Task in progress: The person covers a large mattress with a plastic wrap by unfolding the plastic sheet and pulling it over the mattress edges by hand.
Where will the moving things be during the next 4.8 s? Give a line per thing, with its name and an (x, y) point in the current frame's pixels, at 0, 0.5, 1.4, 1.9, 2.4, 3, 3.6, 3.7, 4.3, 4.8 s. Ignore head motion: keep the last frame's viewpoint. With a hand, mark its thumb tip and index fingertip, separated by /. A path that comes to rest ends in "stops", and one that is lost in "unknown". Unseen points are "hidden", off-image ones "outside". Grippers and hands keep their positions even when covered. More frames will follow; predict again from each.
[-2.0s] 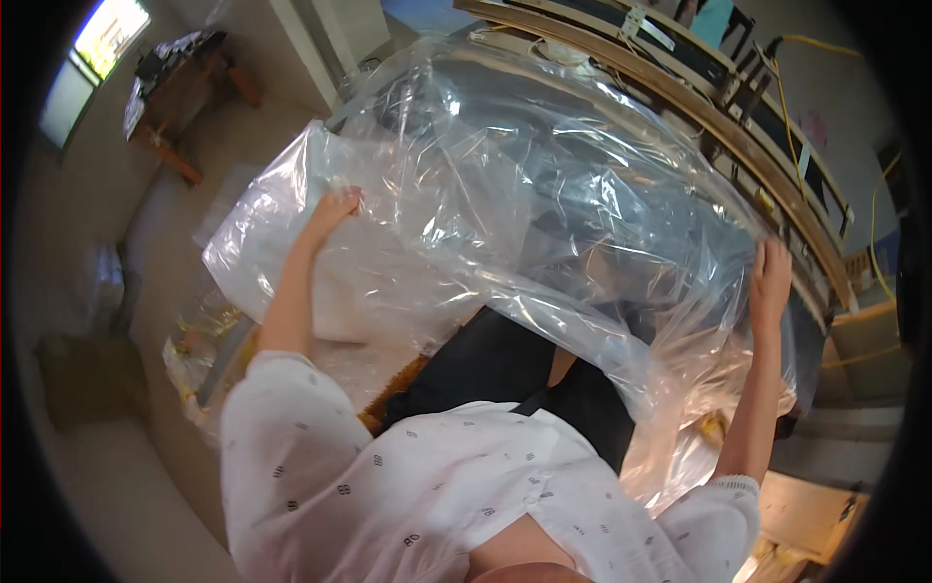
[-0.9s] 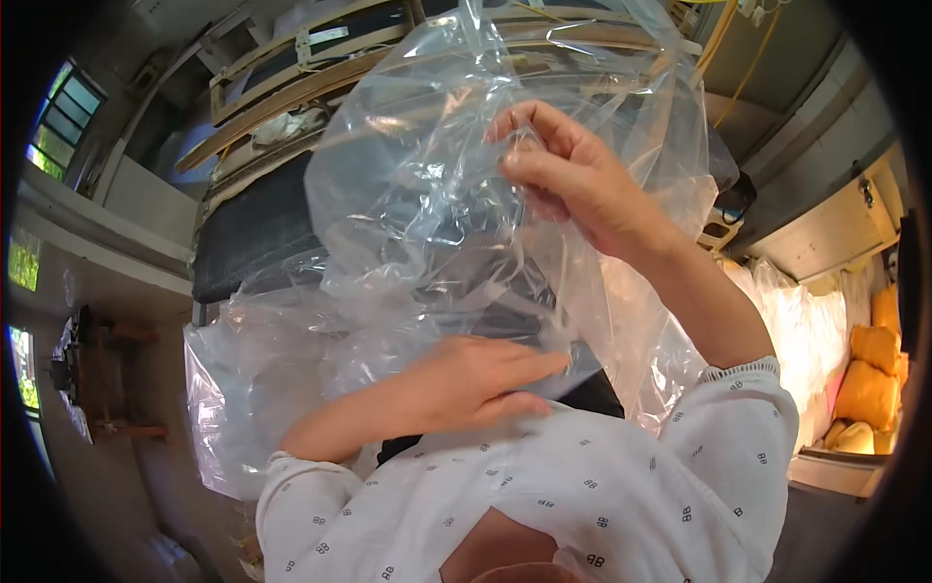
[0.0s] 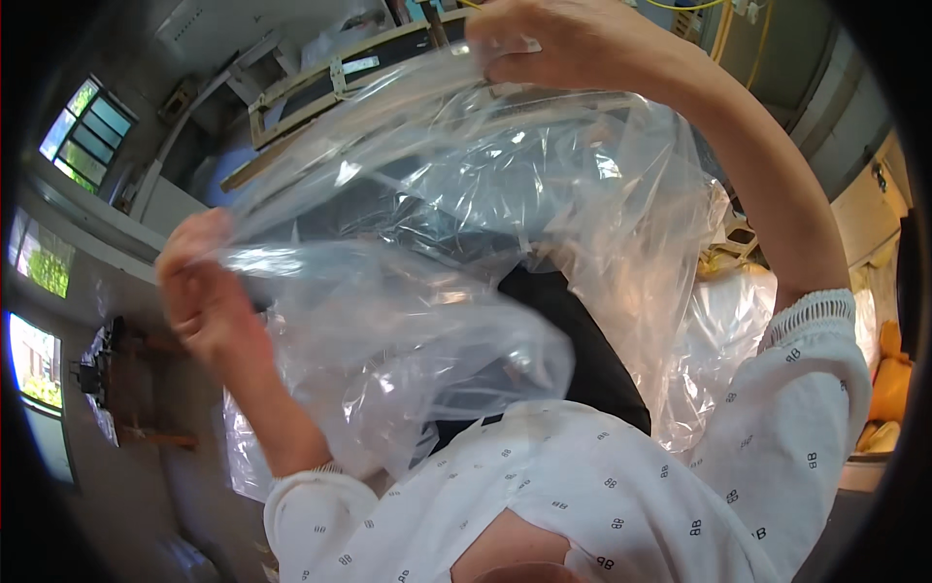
large clear plastic sheet: (459, 248) (423, 351) (649, 262) (598, 270) (490, 292) (500, 291) (430, 293) (513, 264) (589, 279) (548, 268)
left hand: (217, 255)/(205, 239) (101, 376)/(103, 373) (234, 261)/(228, 265) (210, 298)/(204, 299) (246, 256)/(243, 259) (233, 232)/(233, 237) (238, 240)/(236, 243) (241, 234)/(239, 238) (263, 218)/(261, 222) (224, 278)/(216, 280)
right hand: (533, 70)/(504, 46) (573, 423)/(548, 429) unknown

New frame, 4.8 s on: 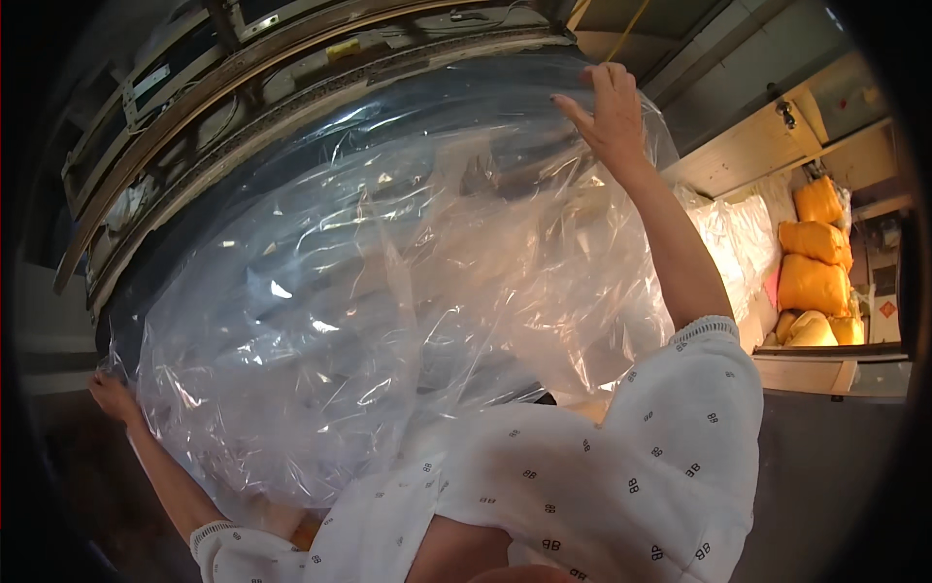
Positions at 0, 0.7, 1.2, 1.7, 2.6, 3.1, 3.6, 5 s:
large clear plastic sheet: (393, 277) (384, 267) (387, 294) (387, 307) (311, 276) (300, 276) (294, 277) (311, 338)
left hand: (96, 378)/(91, 381) (95, 381)/(92, 383) (93, 383)/(91, 386) (80, 445)/(81, 434) (97, 283)/(99, 282) (90, 299)/(91, 297) (92, 293)/(99, 294) (115, 249)/(109, 221)
right hand: (566, 102)/(580, 77) (535, 60)/(535, 40) (592, 78)/(592, 75) (549, 106)/(552, 100) (570, 26)/(573, 25) (581, 24)/(593, 31) (579, 26)/(592, 31) (385, 164)/(398, 167)

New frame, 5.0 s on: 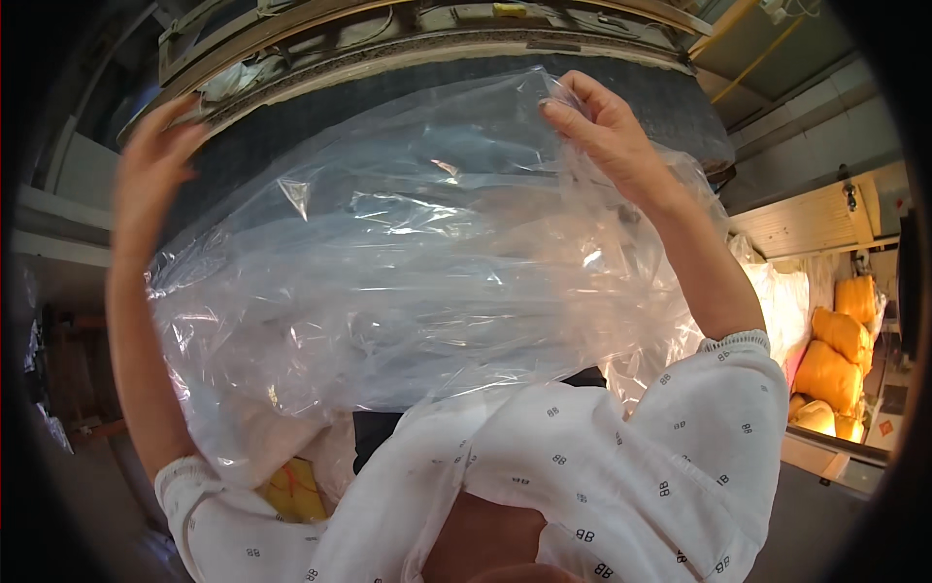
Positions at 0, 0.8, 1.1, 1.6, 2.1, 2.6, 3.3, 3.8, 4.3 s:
large clear plastic sheet: (422, 255) (489, 324) (559, 324) (562, 223) (458, 244) (400, 268) (543, 218) (489, 246) (475, 239)
left hand: (199, 128)/(195, 102) (84, 351)/(80, 355) (126, 238)/(123, 235) (120, 285)/(117, 288) (145, 227)/(141, 239) (118, 246)/(121, 254) (157, 240)/(153, 236) (127, 238)/(125, 245) (125, 265)/(121, 273)
right hand: (548, 109)/(551, 117) (626, 349)/(629, 346) (771, 363)/(778, 347) (756, 122)/(758, 103) (700, 88)/(707, 99) (464, 355)/(446, 331) (799, 202)/(800, 191) (684, 193)/(696, 157) (650, 80)/(641, 98)

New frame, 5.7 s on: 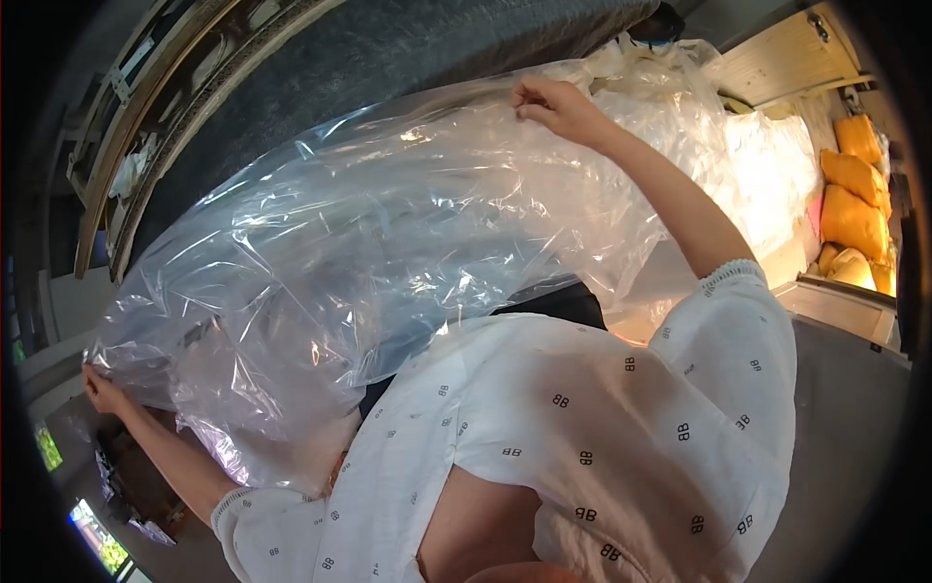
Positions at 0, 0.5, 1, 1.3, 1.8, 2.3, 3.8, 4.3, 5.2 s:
large clear plastic sheet: (371, 255) (319, 283) (329, 306) (301, 235) (356, 167) (362, 155) (446, 211) (443, 221) (432, 157)
right hand: (523, 111)/(522, 107) (435, 94)/(437, 88) (419, 67)/(422, 59) unknown

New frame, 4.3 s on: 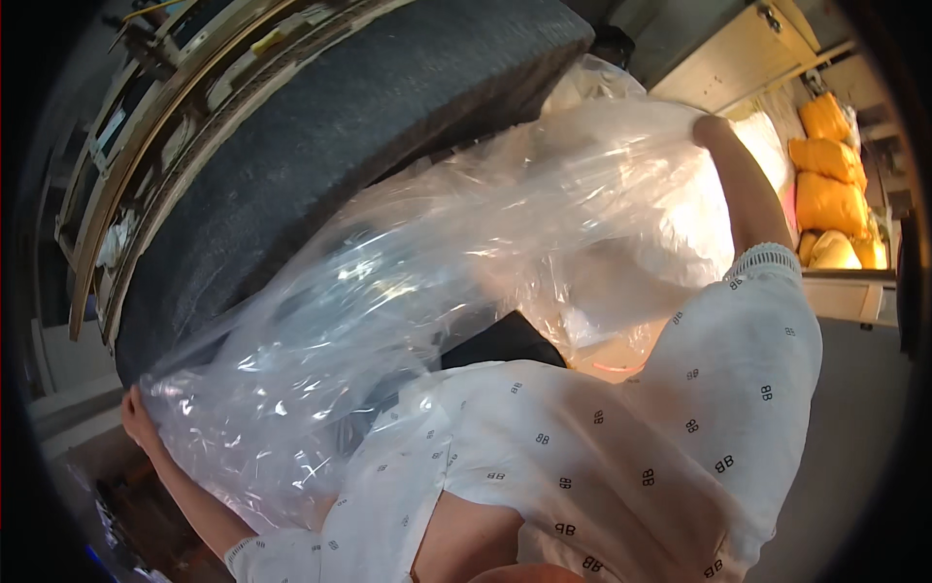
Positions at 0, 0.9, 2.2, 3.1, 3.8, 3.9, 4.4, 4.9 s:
large clear plastic sheet: (393, 291) (381, 225) (324, 287) (326, 264) (356, 289) (351, 292) (310, 250) (310, 225)
left hand: (132, 393)/(134, 399) (141, 436)/(148, 440) (126, 352)/(130, 349) (135, 368)/(136, 366) (150, 465)/(153, 462) (158, 473)/(159, 469) (111, 338)/(114, 335) (110, 311)/(111, 315)
right hand: (697, 138)/(698, 138) (505, 22)/outside (593, 199)/(584, 172) (467, 15)/(473, 20) (469, 38)/(481, 33) (462, 32)/(469, 26) outside outside

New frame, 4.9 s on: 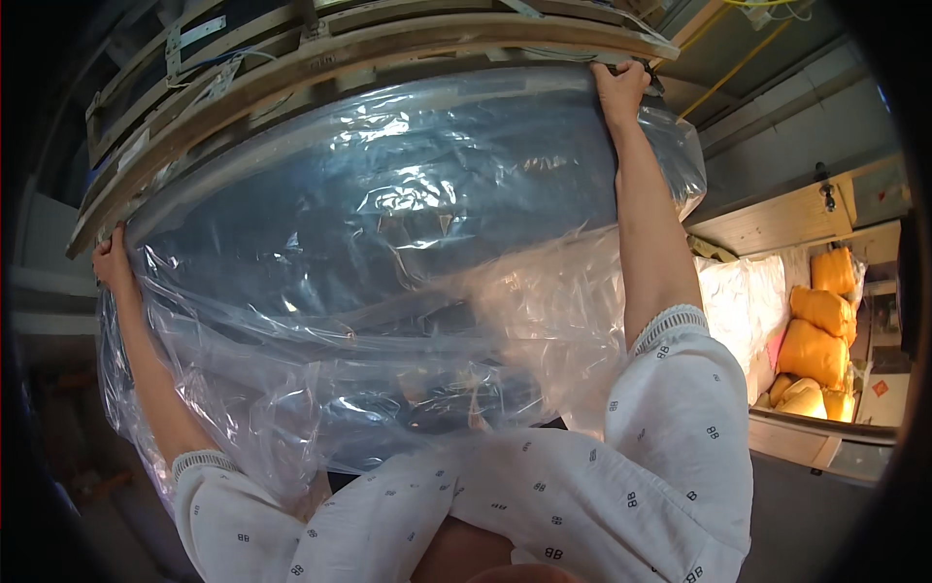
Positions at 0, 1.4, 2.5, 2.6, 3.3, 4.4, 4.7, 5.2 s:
large clear plastic sheet: (393, 262) (417, 358) (521, 343) (525, 339) (446, 382) (472, 305) (545, 354) (484, 270)
left hand: (114, 234)/(113, 238) (128, 504)/(125, 497) (594, 221)/(610, 208) (596, 224)/(607, 212) (46, 358)/(40, 342) (137, 219)/(135, 213) (135, 218)/(133, 212) (96, 341)/(95, 341)
right hand: (593, 65)/(610, 66) (531, 252)/(547, 248) (610, 273)/(612, 241) (630, 261)/(628, 236) (599, 318)/(602, 305) (670, 356)/(664, 350) (740, 363)/(741, 361) (737, 110)/(744, 103)

